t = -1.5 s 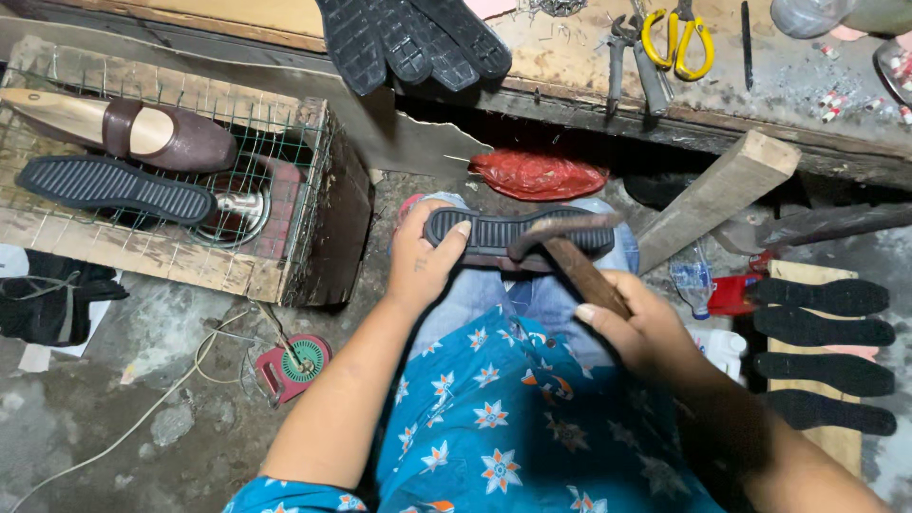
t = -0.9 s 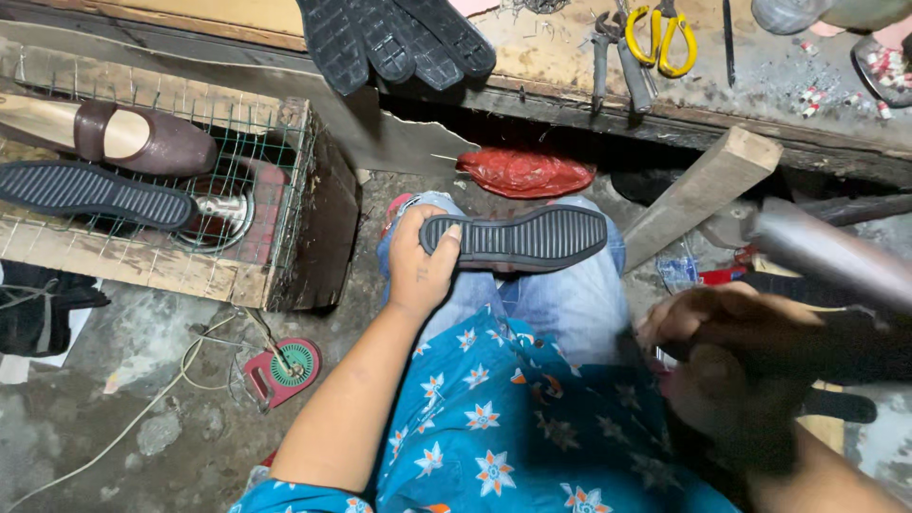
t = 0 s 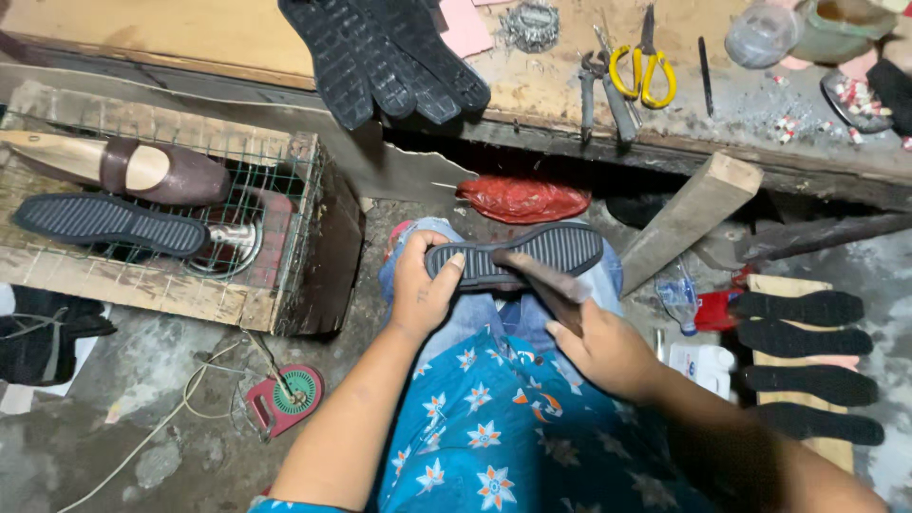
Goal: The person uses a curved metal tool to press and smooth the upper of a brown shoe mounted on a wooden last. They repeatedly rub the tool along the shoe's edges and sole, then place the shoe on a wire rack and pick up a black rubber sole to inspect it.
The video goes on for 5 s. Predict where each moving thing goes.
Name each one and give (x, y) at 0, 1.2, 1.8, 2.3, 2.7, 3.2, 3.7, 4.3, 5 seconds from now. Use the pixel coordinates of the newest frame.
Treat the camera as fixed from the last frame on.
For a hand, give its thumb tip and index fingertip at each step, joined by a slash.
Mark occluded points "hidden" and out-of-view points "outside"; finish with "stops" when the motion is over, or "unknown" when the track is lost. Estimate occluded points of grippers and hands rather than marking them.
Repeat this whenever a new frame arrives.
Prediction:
cobbler's hammer with curved metal head and wooden handle: (553, 295) (609, 367) (615, 367) (615, 367) (615, 367) (615, 367) (615, 367) (615, 367) (615, 357)
left hand: (457, 259)/(446, 247) (446, 217)/(445, 218) (445, 247)/(442, 235) (447, 249)/(445, 242) (447, 253)/(446, 245) (446, 257)/(446, 250) (437, 204)/(436, 229) (438, 191)/(440, 221) (445, 203)/(442, 215)
right hand: (555, 323)/(586, 306) (626, 416)/(621, 394) (520, 295)/(511, 270) (535, 303)/(516, 276) (525, 306)/(502, 278) (527, 315)/(505, 287) (498, 326)/(493, 300) (561, 251)/(562, 228) (608, 384)/(634, 366)

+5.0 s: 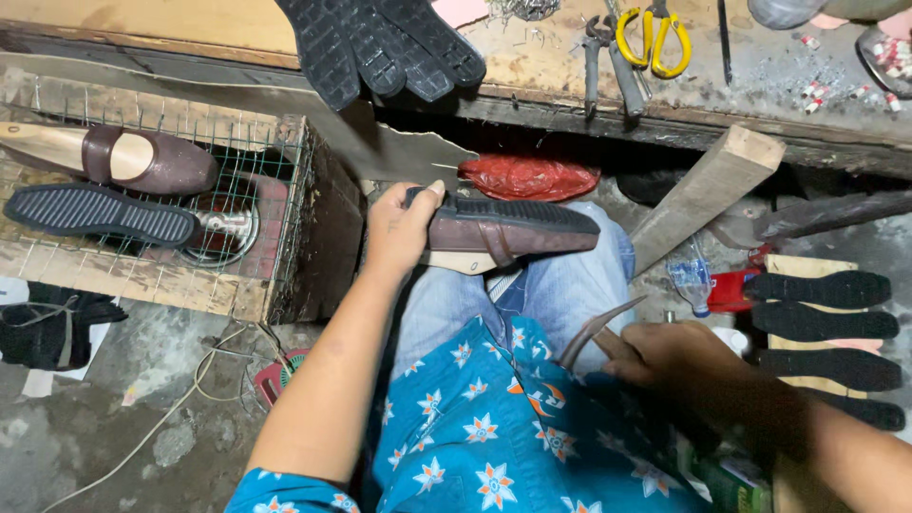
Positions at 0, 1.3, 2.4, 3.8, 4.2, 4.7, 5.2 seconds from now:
cobbler's hammer with curved metal head and wooden handle: (618, 346) (480, 249) (535, 289) (522, 332) (496, 295) (481, 292) (483, 295)
brown shoe on wooden last with black ribbed sole: (499, 232) (431, 313) stops
left hand: (439, 185)/(438, 197) (435, 230)/(410, 240) (416, 232)/(402, 252) (418, 238)/(403, 256) (423, 234)/(406, 253) (427, 233)/(404, 249) (426, 231)/(402, 246)
right hand: (612, 371)/(641, 352) (467, 283)/(494, 277) (522, 310)/(513, 289) (510, 345)/(483, 323) (485, 311)/(465, 285) (478, 307)/(457, 279) (479, 313)/(461, 286)

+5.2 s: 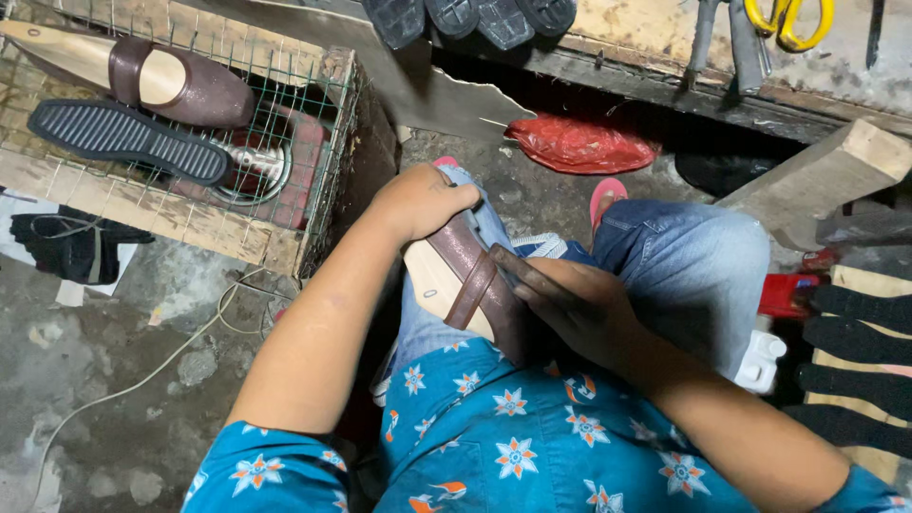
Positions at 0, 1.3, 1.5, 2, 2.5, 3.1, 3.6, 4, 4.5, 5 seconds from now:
cobbler's hammer with curved metal head and wooden handle: (547, 289) (570, 244) (587, 194) (619, 259) (721, 108) outside outside stops
brown shoe on wooden last with black ribbed sole: (467, 282) (491, 297) (511, 303) (510, 302) (442, 226) (435, 227) (482, 210) (521, 209) outside outside
left hand: (476, 196)/(445, 208) (513, 179)/(471, 208) (543, 171)/(529, 203) (534, 258)/(516, 218) (399, 285)/(387, 214) (411, 302)/(375, 224) (413, 250)/(458, 232) (451, 295)/(451, 219) outside outside
right hand: (528, 298)/(512, 266) (516, 270)/(544, 222) (534, 210)/(570, 169) (584, 266)/(588, 248) (703, 156)/(738, 106) (773, 10)/outside (618, 175)/(585, 117) (618, 129)/(586, 127) (655, 232)/(667, 191) (646, 210)/(659, 188)

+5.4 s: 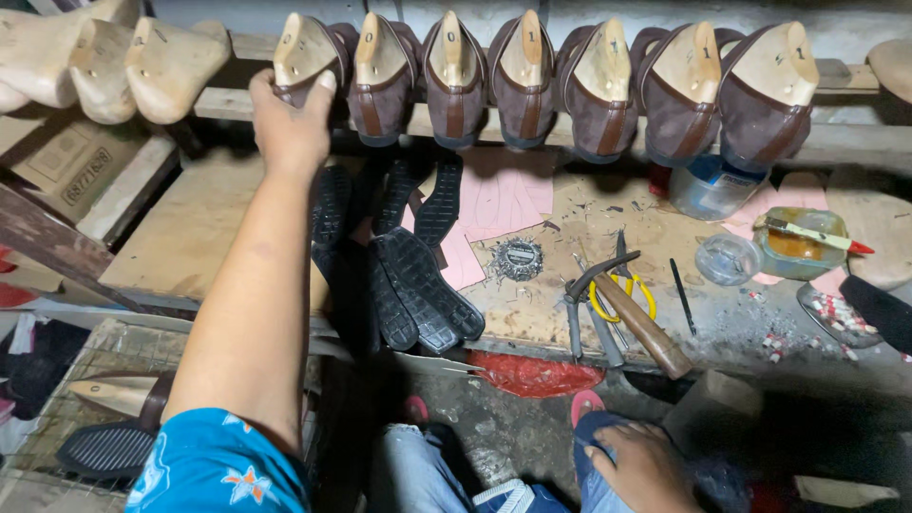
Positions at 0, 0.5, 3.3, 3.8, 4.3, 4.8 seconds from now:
left hand: (336, 62)/(271, 49) (426, 460)/(414, 425) (442, 443)/(425, 427) (440, 443)/(420, 431) (439, 438)/(420, 422) (321, 412)/(343, 372)

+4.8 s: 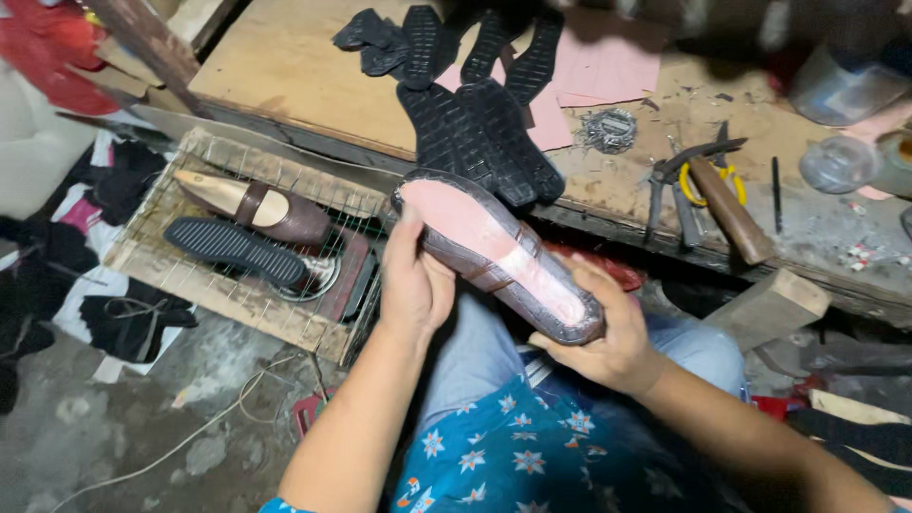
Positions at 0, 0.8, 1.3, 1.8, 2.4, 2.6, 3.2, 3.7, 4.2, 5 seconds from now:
brown strap shoe on wooden last with pink underside: (494, 256) (452, 298) (437, 287) (463, 302) (471, 302) (454, 303) (406, 280) (407, 285) (456, 295) (524, 323)
left hand: (419, 220)/(436, 194) (426, 283)/(439, 245) (408, 255)/(423, 239) (455, 291)/(458, 266) (467, 290)/(470, 265) (439, 285)/(442, 267) (380, 256)/(375, 241) (378, 265)/(373, 253) (467, 309)/(446, 258) (287, 173)/(212, 183)
right hand: (534, 342)/(570, 269) (467, 313)/(464, 245) (467, 304)/(476, 240) (487, 290)/(469, 254) (480, 281)/(470, 250) (477, 311)/(465, 254) (481, 327)/(461, 305) (475, 320)/(467, 310) (559, 264)/(516, 275) (595, 380)/(573, 314)

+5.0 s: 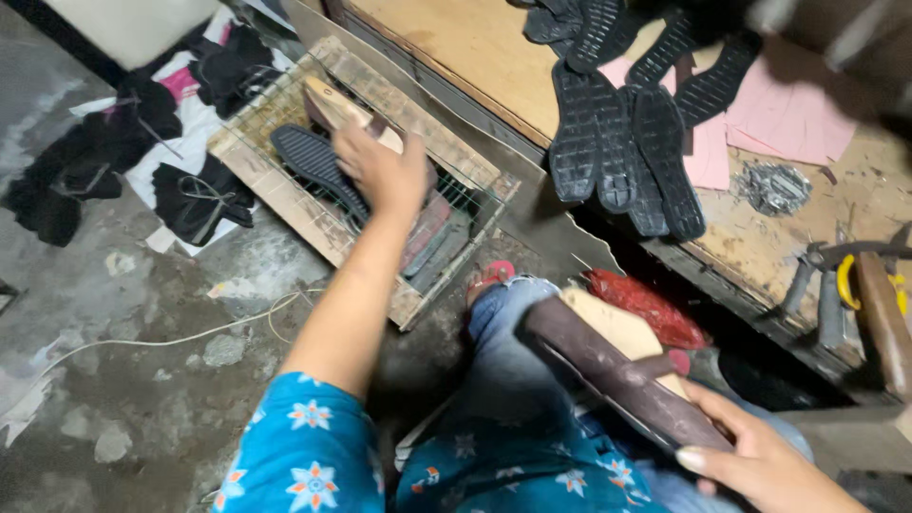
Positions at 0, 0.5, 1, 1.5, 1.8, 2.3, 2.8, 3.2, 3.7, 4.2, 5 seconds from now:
brown strap shoe on wooden last with pink underside: (620, 368) (550, 223) (366, 119) (349, 124) (362, 132) stops
brown strap shoe on wooden last with pink underside: (368, 133) (361, 138) (320, 317) (355, 346) (411, 367) (575, 302) (617, 348) (601, 341) (566, 279) (566, 264) (558, 269)
left hand: (421, 119)/(345, 103) (337, 93)/(341, 88) (263, 286)/(300, 269) (309, 312)/(363, 294) (370, 325)/(432, 323) (440, 269)/(503, 252) (552, 328)/(558, 276) (493, 298)/(509, 261) (580, 346)/(559, 245) (600, 337)/(555, 242) (598, 344)/(548, 251)
right hand: (671, 454)/(665, 374) (589, 307)/(621, 229) (410, 189)/(416, 122) (398, 196)/(399, 131) (458, 234)/(443, 239) (667, 322)/(655, 309) (697, 381)/(670, 366) (746, 411)/(691, 353) (695, 405)/(647, 331) (684, 368)/(645, 316) (642, 368)/(627, 330)

